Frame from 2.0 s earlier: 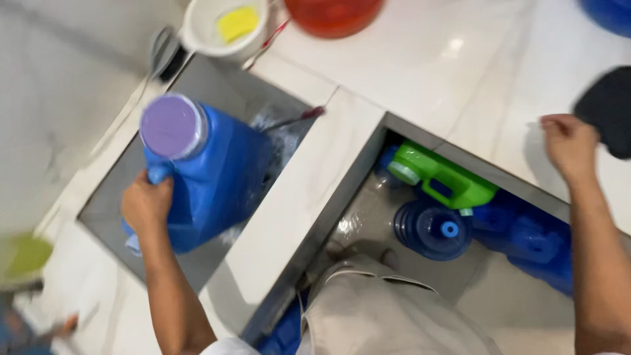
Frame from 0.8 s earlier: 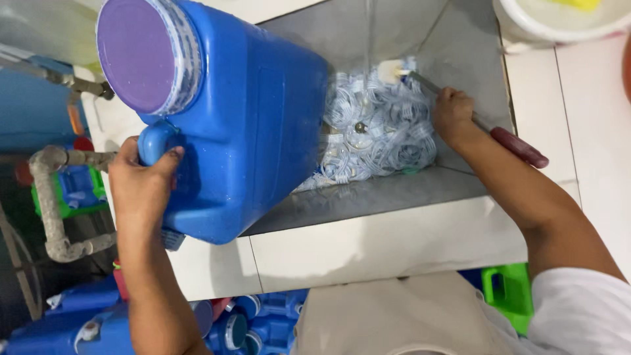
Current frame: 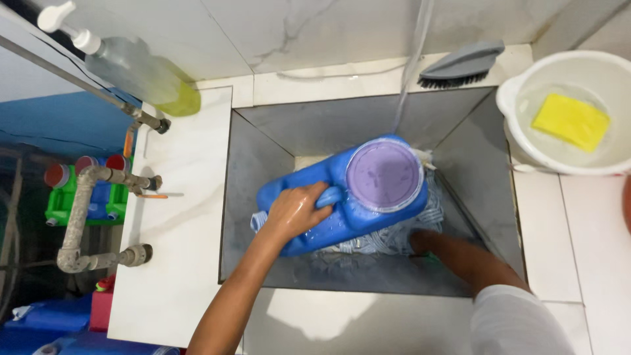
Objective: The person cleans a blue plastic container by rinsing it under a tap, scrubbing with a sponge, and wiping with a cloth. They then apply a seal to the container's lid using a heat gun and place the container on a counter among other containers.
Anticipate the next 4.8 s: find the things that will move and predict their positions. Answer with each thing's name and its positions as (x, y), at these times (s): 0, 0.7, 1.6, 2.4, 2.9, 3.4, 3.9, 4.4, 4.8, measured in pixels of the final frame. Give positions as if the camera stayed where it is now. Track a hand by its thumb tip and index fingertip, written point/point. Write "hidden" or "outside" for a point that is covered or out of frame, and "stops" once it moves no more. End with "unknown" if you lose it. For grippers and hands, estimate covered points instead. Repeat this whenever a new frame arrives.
blue plastic jerrycan: (335, 202) (367, 208) (357, 214) (368, 230) (365, 231) (363, 229) (358, 207) (361, 203) (354, 201)
purple screw lid: (385, 175) (445, 164) (423, 211) (430, 252) (427, 254) (425, 246) (416, 192) (421, 183) (394, 150)
teal-handled scissors: (430, 256) (393, 192) (452, 239) (471, 233) (422, 225) (481, 182) (452, 145) (453, 123) (514, 155)
large white-blue plastic lid seal: (404, 203) (469, 197) (406, 238) (416, 277) (415, 278) (414, 272) (413, 222) (417, 213) (424, 183)
small white-blue plastic spout seal: (258, 222) (312, 211) (291, 227) (293, 247) (294, 248) (289, 250) (288, 230) (292, 223) (334, 206)
left hand: (330, 204)/(324, 192) (398, 169)/(401, 182) (383, 230)/(365, 213) (382, 256)/(365, 240) (382, 258)/(366, 241) (376, 256)/(358, 241) (378, 217)/(356, 206) (379, 209)/(359, 198) (367, 190)/(345, 182)
right hand: (404, 252)/(410, 246) (409, 190)/(412, 183) (467, 218)/(444, 246) (458, 228)/(477, 220) (437, 230)/(448, 216) (478, 191)/(494, 188) (448, 147)/(460, 142) (443, 131)/(459, 140) (508, 141)/(538, 143)

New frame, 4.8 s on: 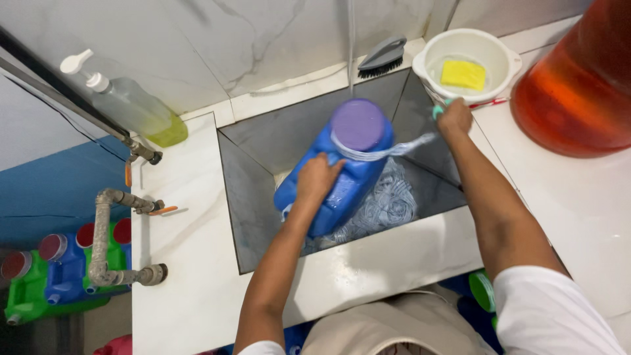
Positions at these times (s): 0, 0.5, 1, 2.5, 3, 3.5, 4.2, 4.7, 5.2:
blue plastic jerrycan: (337, 176) (329, 174) (324, 171) (320, 172) (336, 168) (321, 176) (357, 157) (360, 162) (323, 172)
purple screw lid: (357, 124) (269, 133) (262, 138) (266, 151) (287, 134) (273, 125) (394, 118) (411, 110) (328, 125)
teal-handled scissors: (439, 108) (327, 64) (380, 145) (356, 151) (372, 92) (497, 162) (500, 165) stops
yellow sponge: (463, 75) (463, 75) (463, 75) (463, 75) (463, 75) (463, 75) (422, 62) (359, 119) (353, 105)
large white-blue plastic lid seal: (386, 152) (384, 137) hidden hidden hidden hidden hidden hidden hidden
small white-blue plastic spout seal: (323, 183) (360, 158) (351, 135) (364, 128) (350, 105) hidden hidden hidden hidden
left hand: (345, 162)/(326, 164) (321, 130)/(314, 128) (299, 117)/(305, 121) (306, 123)/(310, 126) (331, 119)/(329, 123) (302, 148)/(305, 152) (374, 151)/(353, 149) (377, 152)/(357, 153) (318, 164)/(302, 166)
right hand: (432, 102)/(451, 99) (313, 79)/(322, 83) (383, 131)/(391, 157) (362, 156)/(366, 145) (358, 95)/(361, 85) (502, 165)/(503, 161) (410, 67)/(422, 50) (365, 119)/(359, 112) (358, 108)/(354, 105)

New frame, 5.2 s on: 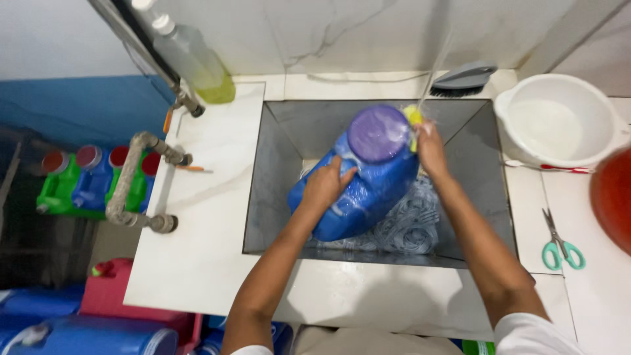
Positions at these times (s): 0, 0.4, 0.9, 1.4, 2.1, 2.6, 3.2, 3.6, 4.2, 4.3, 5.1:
blue plastic jerrycan: (357, 179) (346, 171) (331, 178) (335, 176) (350, 177) (350, 186) (348, 178) (348, 178) (357, 174) (358, 176) (379, 182)
purple screw lid: (379, 133) (329, 113) (294, 126) (301, 127) (309, 203) (297, 207) (305, 209) (311, 209) (312, 194) (323, 196) (320, 188)
yellow sponge: (413, 120) (324, 183) (360, 205) (371, 185) (384, 144) (355, 124) (399, 171) (405, 170) (357, 155) (365, 159) (536, 121)
left hand: (355, 170)/(338, 165) (324, 148)/(309, 152) (296, 150)/(283, 158) (291, 153)/(295, 167) (330, 147)/(309, 127) (338, 156)/(328, 146) (323, 140)/(313, 141) (319, 140)/(308, 142) (342, 129)/(328, 128) (339, 125)/(323, 127) (388, 146)/(380, 133)
right hand: (417, 125)/(414, 119) (328, 190)/(323, 177) (362, 201)/(362, 191) (359, 182)/(378, 172) (372, 150)/(383, 135) (364, 117)/(367, 124) (390, 168)/(395, 161) (391, 159)/(400, 155) (365, 165)/(352, 156) (376, 169)/(366, 157) (402, 90)/(394, 99)

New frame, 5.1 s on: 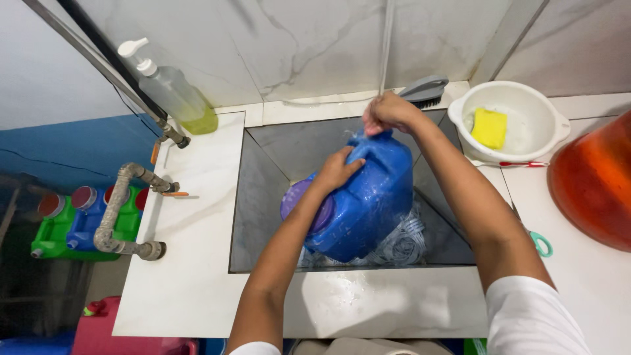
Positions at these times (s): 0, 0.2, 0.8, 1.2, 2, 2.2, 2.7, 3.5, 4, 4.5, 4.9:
blue plastic jerrycan: (360, 195) (363, 193) (372, 184) (342, 187) (368, 180) (386, 175) (366, 184) (381, 187) (378, 185) (360, 191) (373, 201)
purple screw lid: (306, 205) (328, 214) (410, 152) (355, 138) (404, 140) (421, 147) (396, 139) (430, 165) (417, 168) (394, 125) (354, 120)
left hand: (364, 161)/(357, 150) (378, 150)/(369, 134) (372, 142)/(364, 145) (332, 173)/(321, 167) (375, 147)/(365, 128) (396, 148)/(400, 133) (376, 166)/(367, 152) (382, 179)/(378, 169) (379, 175)/(374, 165) (350, 180)/(352, 170) (376, 203)/(370, 188)
right hand: (370, 110)/(365, 118) (374, 105)/(365, 112) (374, 101)/(368, 107) (371, 105)/(366, 113) (378, 99)/(369, 108) (380, 88)/(368, 100) (374, 81)/(373, 91) (395, 155)/(405, 159) (405, 197)/(403, 147) (426, 110)/(407, 98) (380, 98)/(377, 90)

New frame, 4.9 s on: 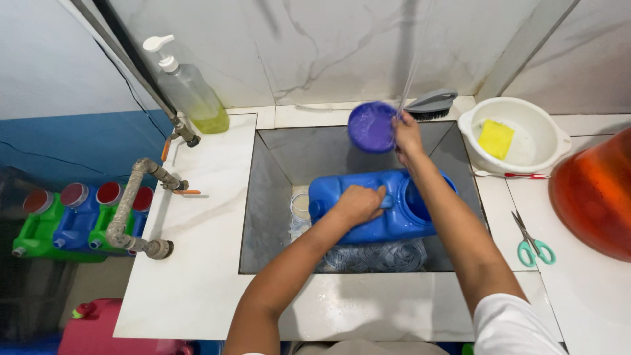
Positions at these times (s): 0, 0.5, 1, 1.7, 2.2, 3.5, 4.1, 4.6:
blue plastic jerrycan: (380, 207) (378, 195) (361, 187) (352, 191) (355, 188) (340, 156) (297, 109) (297, 108)
purple screw lid: (374, 126) (365, 113) (466, 194) (536, 245) stops
left hand: (383, 209)/(377, 194) (387, 179)/(383, 162) (362, 161)/(345, 157) (346, 162)/(332, 162) (346, 173)/(335, 158) (267, 186)/(274, 193) (164, 178)/(183, 167) (159, 173)/(182, 162)
right hand: (390, 108)/(388, 100) (389, 103)/(379, 100) (475, 178)/(474, 172) (382, 117)/(373, 120) (392, 114)/(382, 118) (365, 106)/(372, 66) (401, 25)/(412, 28) (394, 16)/(413, 20)

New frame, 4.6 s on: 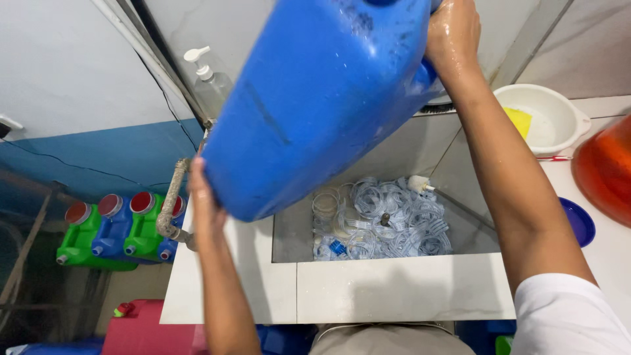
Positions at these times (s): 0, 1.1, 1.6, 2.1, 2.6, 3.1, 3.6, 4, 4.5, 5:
blue plastic jerrycan: (320, 104) (348, 149) (346, 145) (381, 128) (442, 132) (452, 129) (445, 136) (447, 137) (408, 116) (428, 118)
orange valve lever: (220, 190) (220, 190) (220, 190) (220, 190) (198, 170) (194, 177) (194, 178) (208, 186) (222, 189) (222, 189)
left hand: (198, 170)/(216, 162) (246, 179)/(259, 177) (244, 172)/(255, 173) (210, 130)/(195, 133) (186, 164)/(188, 162) (204, 170)/(182, 169) (210, 175)/(182, 170) (237, 192)/(218, 180) (274, 140)/(267, 135) (308, 130)/(297, 121)
right hand: (406, 13)/(424, 17) (402, 71)/(421, 74) (405, 86)/(423, 86) (400, 161)/(389, 164) (402, 171)/(393, 171) (405, 173)/(397, 170) (401, 174)/(394, 169) (400, 175)/(394, 168) (398, 149)/(390, 138) (426, 146)/(420, 132)

